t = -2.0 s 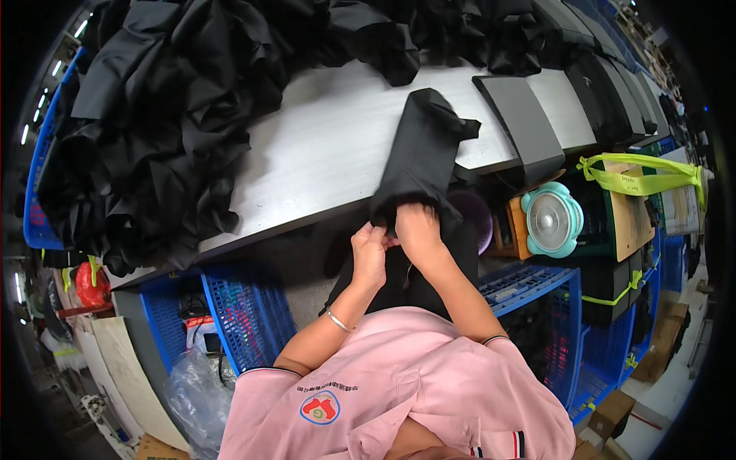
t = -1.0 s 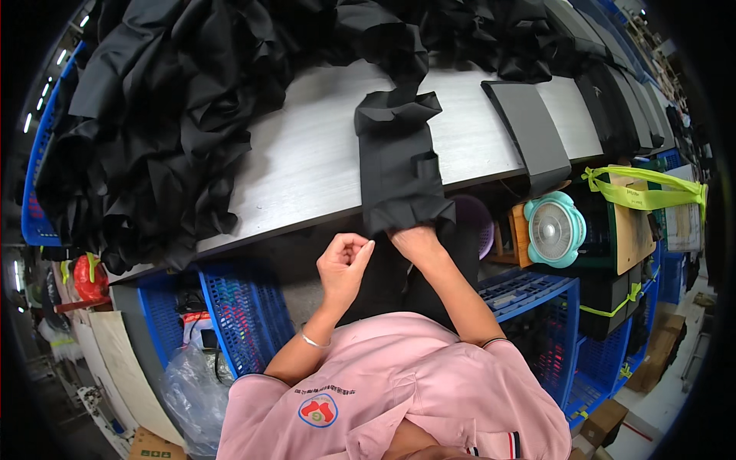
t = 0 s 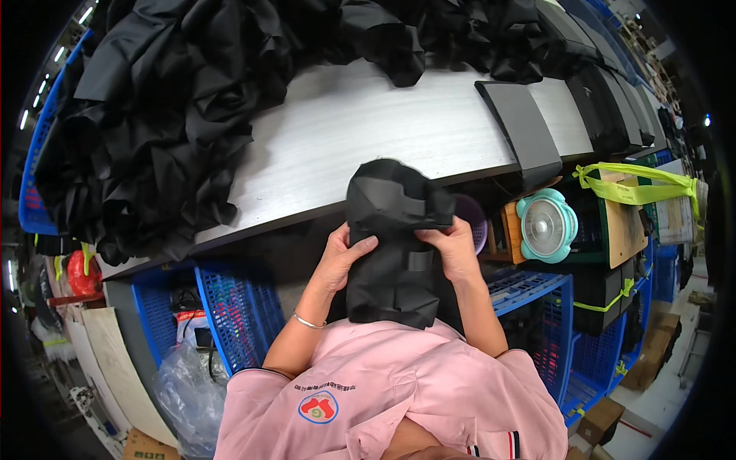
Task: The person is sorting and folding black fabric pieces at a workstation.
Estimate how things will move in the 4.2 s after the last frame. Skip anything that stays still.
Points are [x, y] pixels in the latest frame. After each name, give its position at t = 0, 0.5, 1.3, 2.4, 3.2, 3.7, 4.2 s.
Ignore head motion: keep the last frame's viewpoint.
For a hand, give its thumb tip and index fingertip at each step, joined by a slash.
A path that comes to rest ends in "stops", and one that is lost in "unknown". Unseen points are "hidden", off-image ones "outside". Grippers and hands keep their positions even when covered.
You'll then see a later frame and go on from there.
black fabric pouch with loop: [392, 244] [393, 230] [386, 235] [400, 246] [401, 242] [386, 188] [395, 190]
left hand: [375, 238]/[378, 218] [368, 238]/[376, 223] [360, 232]/[367, 219] [387, 247]/[386, 230] [385, 247]/[387, 239] [354, 194]/[339, 178] [395, 221]/[390, 156]
right hand: [420, 230]/[423, 220] [439, 214]/[431, 210] [429, 222]/[420, 216] [425, 233]/[424, 219] [414, 245]/[408, 234] [412, 215]/[406, 211] [429, 232]/[424, 209]

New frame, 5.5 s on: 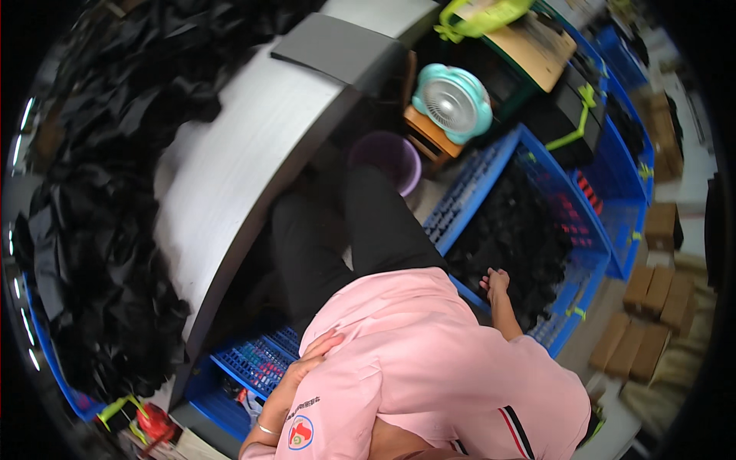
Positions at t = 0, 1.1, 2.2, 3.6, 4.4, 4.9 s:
black fabric pouch with loop: hidden [206, 93] [261, 158] [329, 158] [248, 198] [290, 245]
left hand: [333, 383]/[334, 373] [267, 292]/[264, 280] [290, 204]/[285, 194] [357, 229]/[315, 196] [192, 164]/[203, 167] [232, 200]/[247, 202]
right hand: [489, 267]/[495, 267] [221, 101]/[225, 97] [269, 168]/[272, 166] [280, 123]/[269, 118] [317, 218]/[308, 218] [290, 195]/[291, 203]

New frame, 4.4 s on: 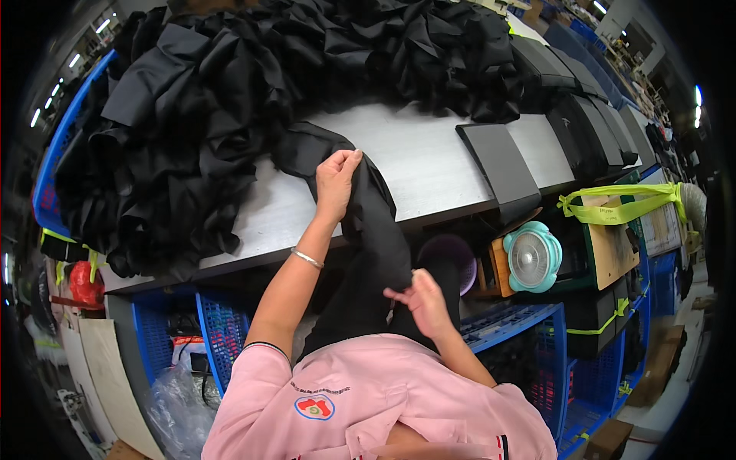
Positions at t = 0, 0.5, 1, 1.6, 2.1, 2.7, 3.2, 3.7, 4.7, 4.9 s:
black fabric pouch with loop: [375, 219] [396, 282] [416, 307] [365, 286] [360, 293] [371, 273] [369, 263] [380, 259] [420, 174] [414, 175]
left hand: [356, 153]/[360, 163] [385, 216]/[389, 227] [430, 286]/[438, 272] [383, 242]/[406, 237] [400, 257]/[406, 252] [377, 280]/[379, 256] [357, 284]/[363, 266] [364, 250]/[372, 238] [410, 223]/[407, 207] [401, 215]/[396, 205]
right hand: [415, 277]/[402, 270] [421, 249]/[414, 254] [370, 275]/[368, 288] [406, 266]/[428, 235] [423, 257]/[421, 228] [414, 258]/[418, 236] [444, 250]/[437, 248] [447, 269]/[443, 257] [453, 210]/[425, 199] [437, 206]/[418, 200]

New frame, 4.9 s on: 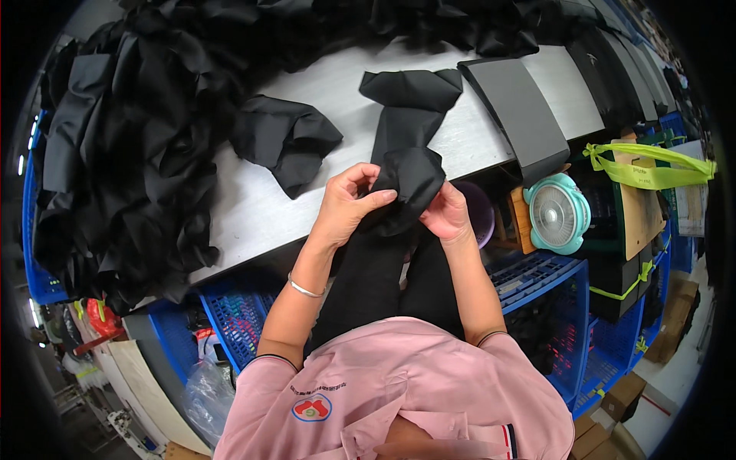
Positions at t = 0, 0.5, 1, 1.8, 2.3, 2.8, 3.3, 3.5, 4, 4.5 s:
black fabric pouch with loop: [407, 144] [383, 116] [385, 114] [384, 120] [384, 120] [386, 114] [422, 120] [420, 140] [453, 173] [453, 191]
gray stiffener sheet: [517, 114] [517, 114] [517, 114] [487, 183] [438, 269] [420, 240] [431, 188] hidden hidden hidden
left hand: [395, 197]/[388, 183] [343, 166]/[327, 152] [340, 166]/[317, 133] [436, 231]/[460, 227] [451, 270]/[461, 256] [361, 174]/[359, 159] [381, 187]/[397, 166] [412, 232]/[439, 218] [418, 278]/[414, 237] [412, 274]/[427, 250]
right hand: [443, 177]/[417, 170] [439, 154]/[441, 153] [444, 163]/[454, 151] [475, 245]/[483, 243] [459, 307]/[474, 297] [447, 267]/[448, 242] [447, 234]/[452, 202] [432, 228]/[437, 202] [476, 202]/[464, 184] [478, 209]/[459, 195]

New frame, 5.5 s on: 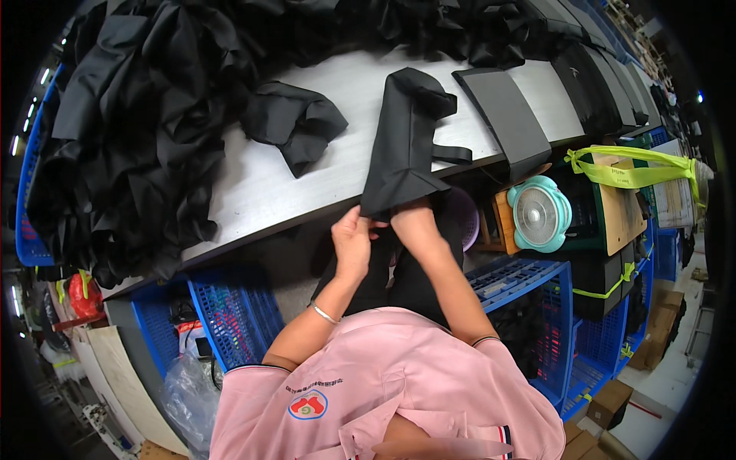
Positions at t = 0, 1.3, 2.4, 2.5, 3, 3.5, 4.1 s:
black fabric pouch with loop: [406, 143] [374, 196] [415, 268] [418, 269] [477, 304] [550, 361] hidden
gray stiffener sheet: hidden [358, 150] [405, 212] [412, 210] [494, 263] hidden hidden
left hand: [367, 214]/[377, 205] [349, 203]/[353, 189] [367, 236]/[369, 211] [369, 233]/[372, 209] [442, 317]/[448, 297] [437, 301]/[441, 283] [283, 146]/[282, 136]
right hand: [394, 205]/[391, 192] [368, 270]/[371, 265] [434, 246]/[431, 250] [441, 259]/[438, 255] [485, 293]/[482, 302] [561, 375]/[562, 379] [437, 266]/[437, 256]

